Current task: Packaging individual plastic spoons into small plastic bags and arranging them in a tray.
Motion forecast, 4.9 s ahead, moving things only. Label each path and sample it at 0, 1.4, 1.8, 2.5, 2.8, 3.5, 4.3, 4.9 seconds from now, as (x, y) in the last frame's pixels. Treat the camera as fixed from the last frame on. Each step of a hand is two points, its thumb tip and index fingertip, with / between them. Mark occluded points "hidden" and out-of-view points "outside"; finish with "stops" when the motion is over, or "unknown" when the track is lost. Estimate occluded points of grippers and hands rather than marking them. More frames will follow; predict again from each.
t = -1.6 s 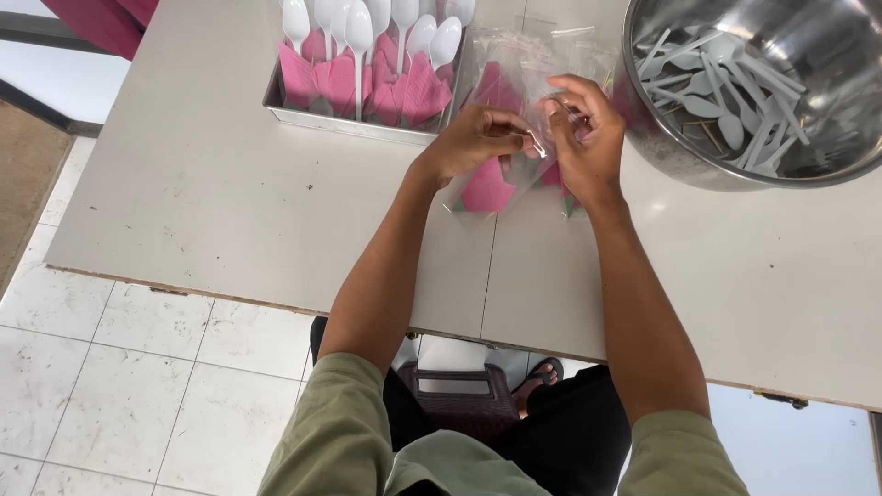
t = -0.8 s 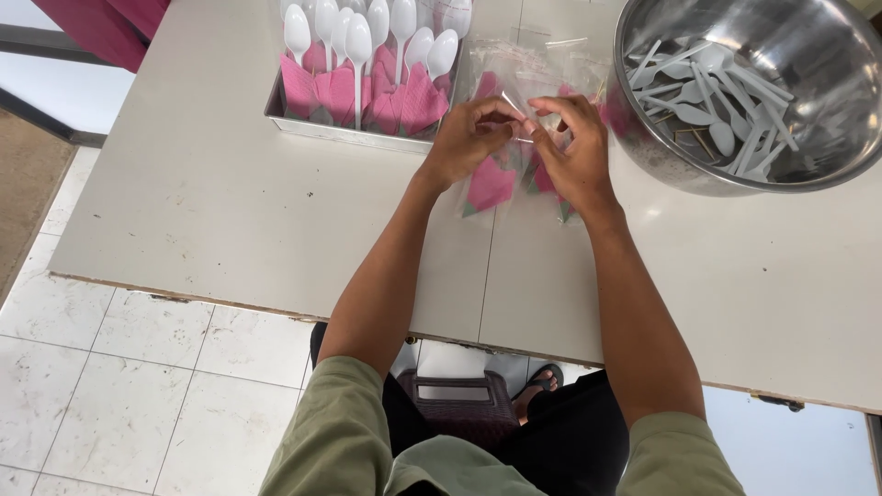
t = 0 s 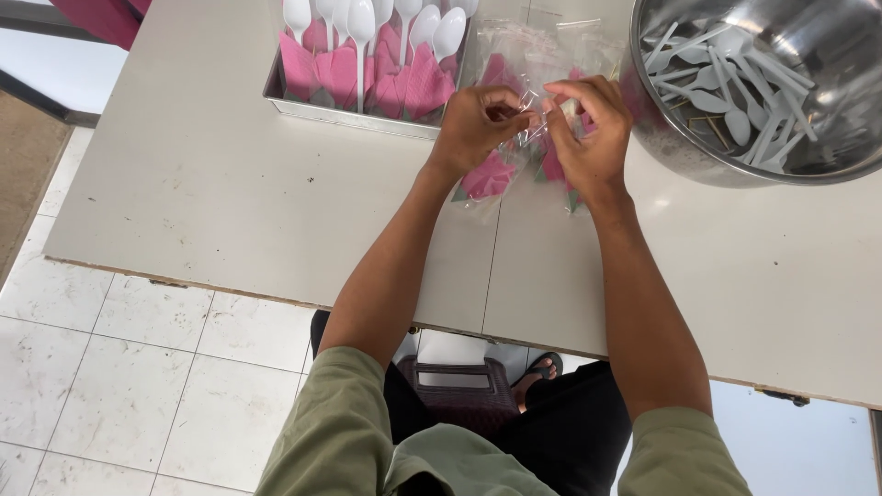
clear plastic bag with pink napkin: (499, 154) (553, 109) (545, 77) (545, 60) (511, 79) (498, 59) stops
left hand: (538, 118)/(523, 127) (538, 122)/(530, 96) (504, 76)/(500, 68) (485, 46)/(455, 6) (490, 49)/outside (460, 42)/(433, 28) (462, 41)/(438, 29) (454, 41)/(431, 32)
right hand: (548, 100)/(545, 91) (625, 77)/(623, 75) (582, 76)/(598, 67) (555, 97)/(549, 67) (532, 114)/(520, 85) outside/(765, 16) (727, 123)/(714, 127) (750, 94)/(748, 87)

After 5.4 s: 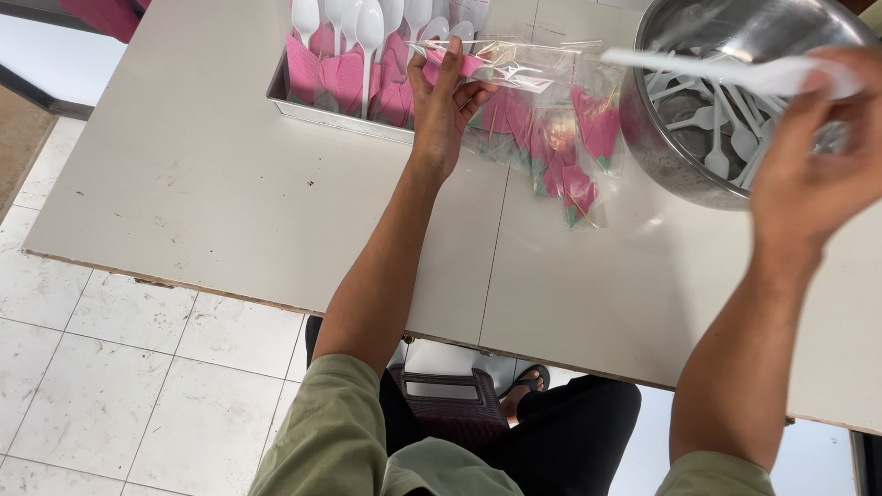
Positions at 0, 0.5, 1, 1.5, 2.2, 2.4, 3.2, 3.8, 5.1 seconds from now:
clear plastic bag with pink napkin: (499, 65) (507, 68) (514, 85) (567, 97) (605, 84) (609, 97) (395, 33) (402, 49) (396, 64)
white plastic spoon: (730, 72) (558, 87) (512, 91) (563, 108) (600, 98) (606, 113) (403, 27) (405, 47) (401, 67)
clear plastic bag with pink napkin: (569, 168) (569, 168) (569, 168) (569, 168) (569, 168) (569, 168) (569, 168) (568, 160) (548, 137)
left hand: (454, 48)/(434, 48) (458, 50)/(442, 46) (478, 57)/(463, 49) (497, 83)/(498, 80) (533, 118)/(530, 92) (546, 146)/(552, 123) (381, 62)/(377, 28) (399, 84)/(395, 54) (527, 96)/(534, 98)
right hand: (834, 73)/(817, 62) (635, 100)/(612, 86) (551, 130)/(544, 100) (601, 121)/(611, 118) (638, 116)/(685, 109) (606, 122)/(613, 132) (571, 142)/(563, 126) (551, 169)/(554, 141) (547, 149)/(569, 116)

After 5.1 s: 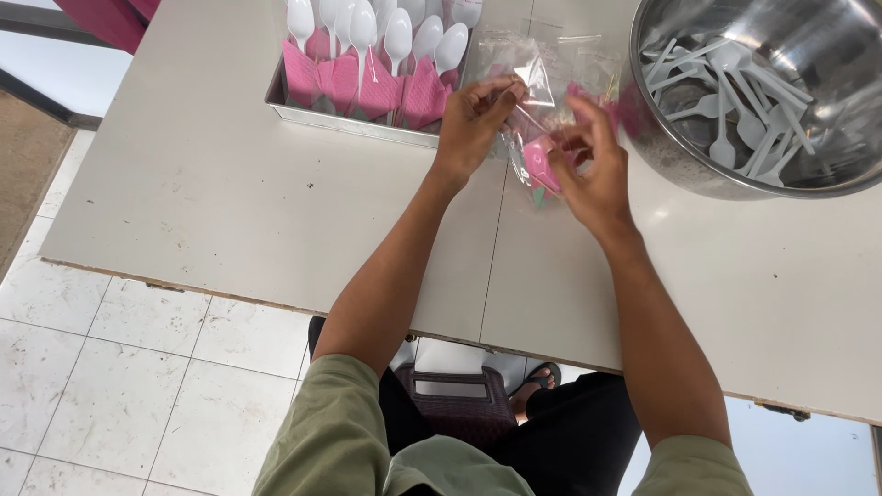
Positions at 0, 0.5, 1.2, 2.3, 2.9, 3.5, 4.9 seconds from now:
clear plastic bag with pink napkin: (537, 131) (524, 144) (526, 164) (520, 156) (532, 147) (547, 105) (514, 83)
left hand: (521, 90)/(529, 91) (525, 95)/(534, 93) (545, 113)/(518, 80) (551, 124)/(551, 119) (554, 139)/(550, 127) (508, 85)/(507, 80) (499, 64)/(469, 26)
right hand: (542, 143)/(564, 108) (543, 144)/(550, 124) (571, 131)/(561, 111) (567, 122)/(571, 98) (602, 121)/(594, 119) (585, 117)/(584, 118) (551, 138)/(552, 103)

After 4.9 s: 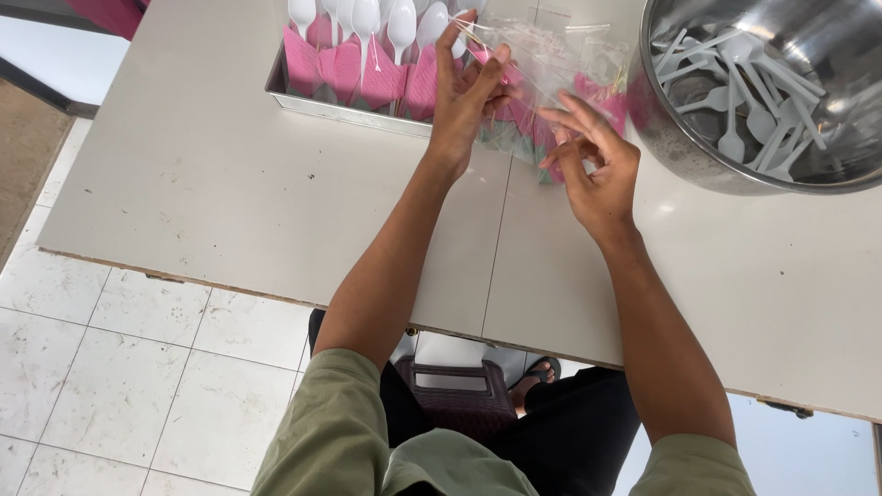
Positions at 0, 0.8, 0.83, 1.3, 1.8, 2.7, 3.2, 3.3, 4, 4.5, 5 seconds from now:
clear plastic bag with pink napkin: (524, 76) (540, 68) (539, 70) (543, 76) (537, 71) (527, 57) (530, 60) (531, 58) (541, 82) (603, 70) (604, 58)
white plastic spoon: (732, 118) (732, 118) (732, 118) (732, 118) (770, 77) (642, 107) (543, 73) (521, 76) (522, 85) (587, 75) (603, 54)
left hand: (505, 57)/(475, 18) (498, 55)/(476, 43) (499, 57)/(478, 43) (500, 60)/(482, 52) (497, 58)/(480, 54) (472, 46)/(471, 54) (476, 46)/(475, 56) (474, 47)/(475, 57) (497, 55)/(495, 65) (519, 76)/(499, 92) (535, 101)/(531, 85)
right hand: (557, 134)/(560, 98) (751, 59)/(729, 50) (756, 50)/(738, 46) (723, 159)/(751, 172) (767, 121)/(769, 123) (770, 108)/(743, 103) (639, 69)/(622, 57) (604, 75)/(598, 78) (579, 105)/(573, 91) (662, 95)/(672, 66) (677, 106)/(749, 63)

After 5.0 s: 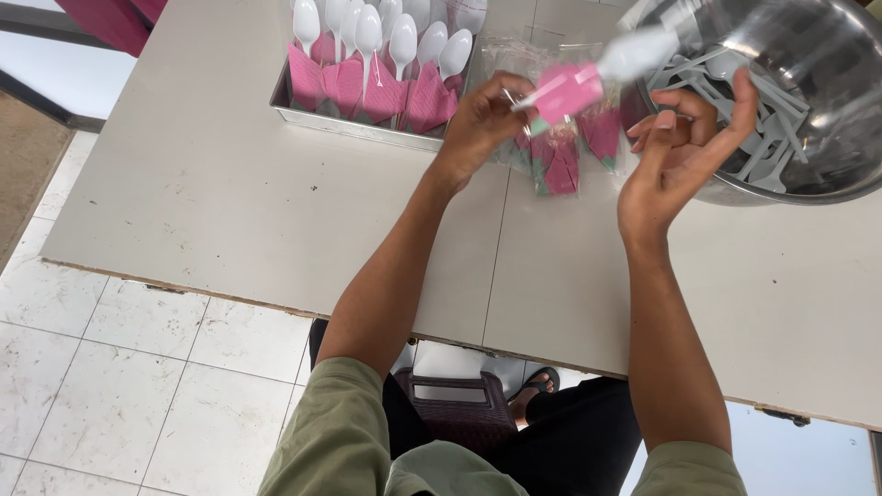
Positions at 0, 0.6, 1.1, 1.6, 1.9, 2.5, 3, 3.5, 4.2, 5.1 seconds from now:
clear plastic bag with pink napkin: (599, 74) (334, 36) (335, 39) (335, 65) stops
white plastic spoon: (599, 72) (338, 22) (337, 34) (334, 59) stops
clear plastic bag with pink napkin: (558, 152) (558, 152) (558, 152) (566, 140) (569, 137) (550, 136) (539, 140) (529, 157) (544, 169) (521, 163)
left hand: (534, 115)/(531, 100) (331, 99)/(310, 60) (352, 83)/(331, 68) (471, 90)/(466, 50) (531, 123)/(541, 100) (516, 99)/(532, 83) (524, 99)/(494, 83) (544, 115)/(544, 112) (553, 121)/(536, 115) (537, 113)/(542, 104)
right hand: (670, 120)/(736, 80) (570, 149)/(553, 141) (528, 189)/(557, 138) (546, 164)/(556, 140) (561, 147)/(565, 130) (528, 169)/(545, 126) (538, 163)/(540, 142) (562, 140)/(571, 114) (570, 136)/(581, 133) (538, 159)/(540, 146)

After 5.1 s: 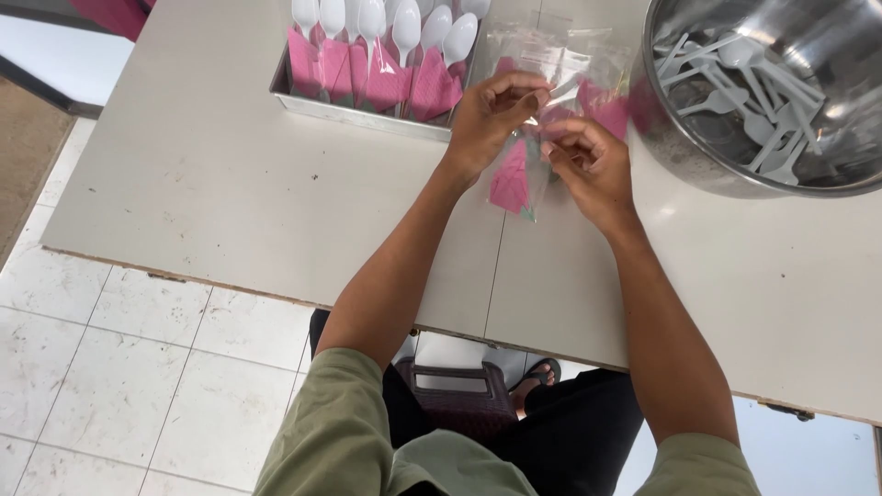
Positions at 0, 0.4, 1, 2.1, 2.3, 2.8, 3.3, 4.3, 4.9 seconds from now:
clear plastic bag with pink napkin: (526, 149) (521, 150) (531, 157) (577, 78) (595, 57) (537, 95) (543, 89) (535, 74) (532, 67)
left hand: (545, 96)/(550, 87) (558, 113)/(558, 105) (570, 146)/(564, 122) (527, 71)/(489, 28) (529, 71)/(495, 26) (521, 56)/outside (521, 60)/(501, 19) (492, 45)/(486, 45) (485, 43)/(492, 50)
right hand: (544, 145)/(546, 131) (569, 125)/(584, 107) (577, 120)/(575, 120) (618, 109)/(604, 93) (620, 113)/(608, 81) (550, 139)/(548, 106) (560, 133)/(564, 92) (781, 48)/(754, 51) (746, 141)/(758, 122)

